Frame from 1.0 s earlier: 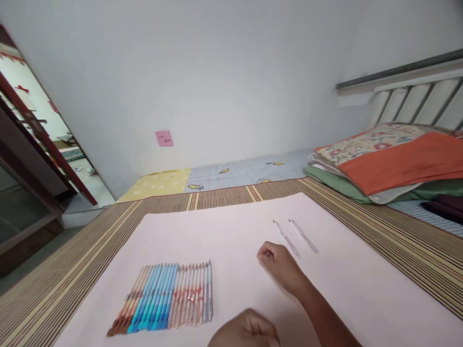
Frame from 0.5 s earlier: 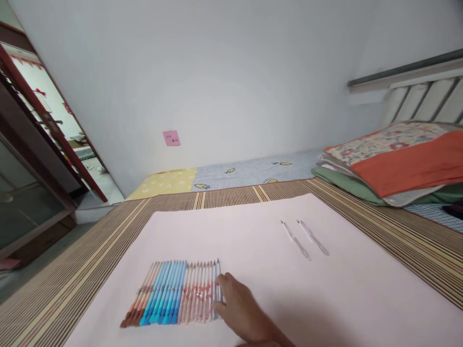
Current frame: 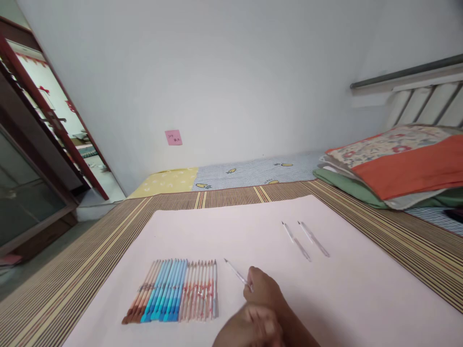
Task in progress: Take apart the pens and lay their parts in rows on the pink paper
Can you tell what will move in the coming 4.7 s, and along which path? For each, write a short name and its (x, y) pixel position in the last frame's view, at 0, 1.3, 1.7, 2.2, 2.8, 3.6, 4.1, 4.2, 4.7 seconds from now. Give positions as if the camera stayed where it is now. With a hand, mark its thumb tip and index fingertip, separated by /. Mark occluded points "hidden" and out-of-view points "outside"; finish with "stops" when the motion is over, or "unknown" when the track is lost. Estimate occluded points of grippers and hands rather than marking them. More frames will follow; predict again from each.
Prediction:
translucent pen with front barrel: (236, 272) (242, 270) (243, 269) (243, 271) (243, 265) (242, 266) (243, 264) (243, 265) (237, 266)
left hand: (262, 299)/(270, 329) (234, 264)/(231, 275) (239, 266)/(240, 263) (239, 264)/(239, 274) (240, 265)/(240, 265) (234, 262)/(238, 272) (237, 264)/(238, 265) (240, 265)/(239, 265) (235, 263)/(232, 270)
right hand: (251, 287)/(249, 286) (256, 274)/(253, 288) (257, 273)/(254, 286) (259, 274)/(254, 272) (262, 267)/(257, 265) (263, 267)/(257, 265) (263, 267)/(257, 265) stops

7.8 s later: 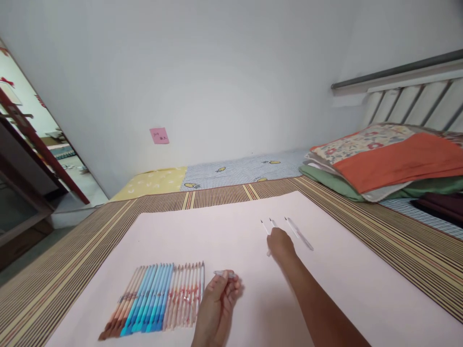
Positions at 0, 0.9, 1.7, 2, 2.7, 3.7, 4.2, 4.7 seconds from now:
translucent pen with front barrel: (226, 275) (234, 280) (233, 279) (234, 278) (234, 272) (267, 232) stops
translucent pen rear barrel: (270, 252) (272, 251) (287, 240) (274, 242) (246, 269) (266, 255) (275, 249) (276, 255)
left hand: (230, 271)/(232, 274) (239, 276)/(241, 279) (240, 275)/(243, 278) (240, 276)/(242, 276) (236, 271)/(241, 275) stops
right hand: (272, 237)/(270, 239) (274, 235)/(273, 239) (286, 227)/(286, 230) (269, 226)/(272, 236) (245, 271)/(247, 274) (267, 226)/(269, 227) (285, 240)/(281, 246) (283, 262)/(283, 267)

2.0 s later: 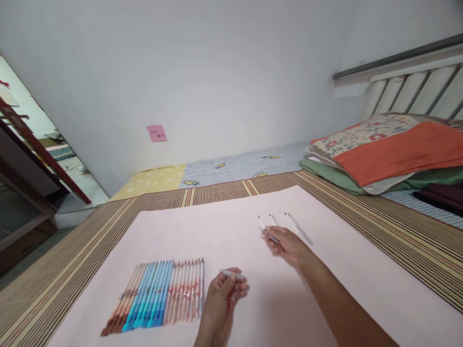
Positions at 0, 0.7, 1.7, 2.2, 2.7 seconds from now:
translucent pen with front barrel: (232, 275) (232, 269) (266, 228) stops
translucent pen rear barrel: (273, 238) (244, 265) (265, 250) (274, 244) (275, 250)
right hand: (267, 222)/(270, 232) (242, 267)/(245, 271) (266, 221)/(268, 223) (283, 236)/(279, 241) (282, 258)/(281, 262)

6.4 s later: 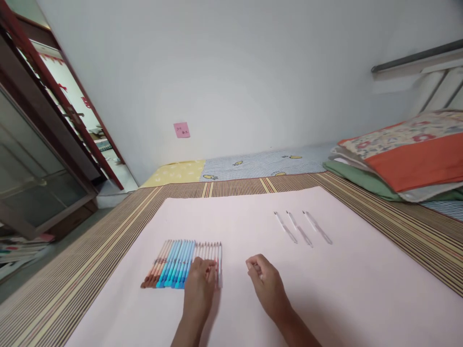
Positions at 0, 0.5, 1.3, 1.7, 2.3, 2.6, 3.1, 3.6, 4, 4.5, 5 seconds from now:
translucent pen with front barrel: (221, 262) (222, 256) (226, 251) (233, 252) (238, 247) (234, 252) (240, 254) (238, 253) stops
left hand: (211, 264)/(216, 265) (223, 273)/(231, 280) (229, 265)/(233, 266) (238, 264)/(233, 253) (240, 250)/(239, 248) (227, 243)/(230, 243) (242, 245)/(243, 252) (238, 244)/(238, 256) (230, 241)/(236, 240) (229, 241)/(230, 251) (233, 241)/(232, 253)
right hand: (250, 263)/(249, 269) (246, 261)/(244, 268) (243, 262)/(242, 269) (247, 259)/(247, 265) (247, 256)/(243, 263) (247, 255)/(239, 260) (251, 255)/(255, 268) (248, 255)/(252, 268) (251, 254)/(249, 271) (246, 259)/(245, 265) (248, 256)/(247, 259)

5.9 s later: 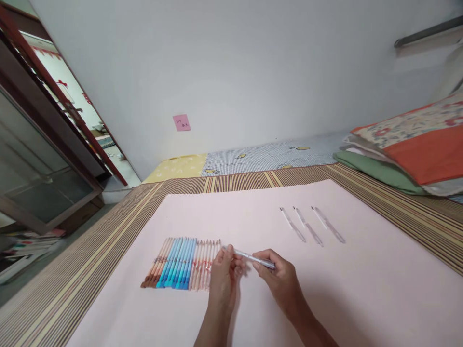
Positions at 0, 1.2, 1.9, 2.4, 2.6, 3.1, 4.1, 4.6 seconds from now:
translucent pen with front barrel: (239, 253) (225, 247) (228, 248) (225, 246) (221, 245) (233, 246) (225, 243) (226, 243)
translucent pen rear barrel: (265, 262) (270, 258) (276, 287) (274, 274) (283, 273) (280, 248) (272, 270) (265, 278)
white pen refill: hidden (246, 251) (248, 256) (247, 261) (254, 257) (269, 217) (251, 245) (245, 255)
left hand: (233, 246)/(237, 251) (232, 244)/(231, 249) (240, 245)/(238, 250) (233, 243)/(233, 249) (225, 244)/(226, 244) (240, 246)/(242, 251) (234, 236)/(238, 240) (238, 237)/(240, 242)
right hand: (254, 261)/(254, 262) (262, 254)/(260, 257) (258, 253)/(262, 269) (260, 271)/(259, 280) (269, 270)/(270, 279) (277, 230)/(275, 232) (262, 263)/(268, 274) (255, 275)/(261, 283)

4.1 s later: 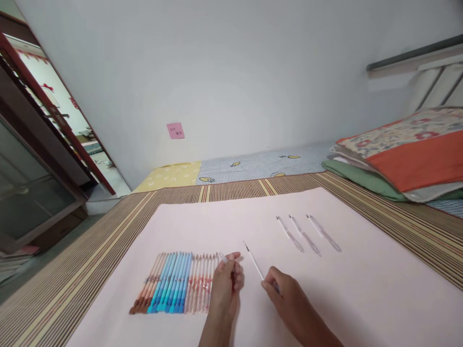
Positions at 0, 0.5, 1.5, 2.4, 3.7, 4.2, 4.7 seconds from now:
translucent pen with front barrel: (226, 259) (227, 260) (231, 262) (247, 264) (262, 277) (250, 265) (250, 266)
translucent pen rear barrel: (276, 287) (268, 296) (266, 295) (282, 260) (282, 273) (271, 275) (271, 276)
white pen refill: (255, 263) (250, 274) (252, 271) (275, 227) (287, 227) stops
left hand: (234, 252)/(238, 255) (239, 253)/(241, 258) (244, 256)/(245, 258) (250, 257)/(250, 264) (265, 273)/(265, 273) (249, 262)/(248, 262) (250, 261)/(251, 263)
right hand: (264, 280)/(272, 292) (258, 294)/(264, 303) (258, 291)/(261, 299) (279, 240)/(278, 245) (281, 261)/(283, 271) (276, 276)/(275, 273) (274, 275)/(275, 274)

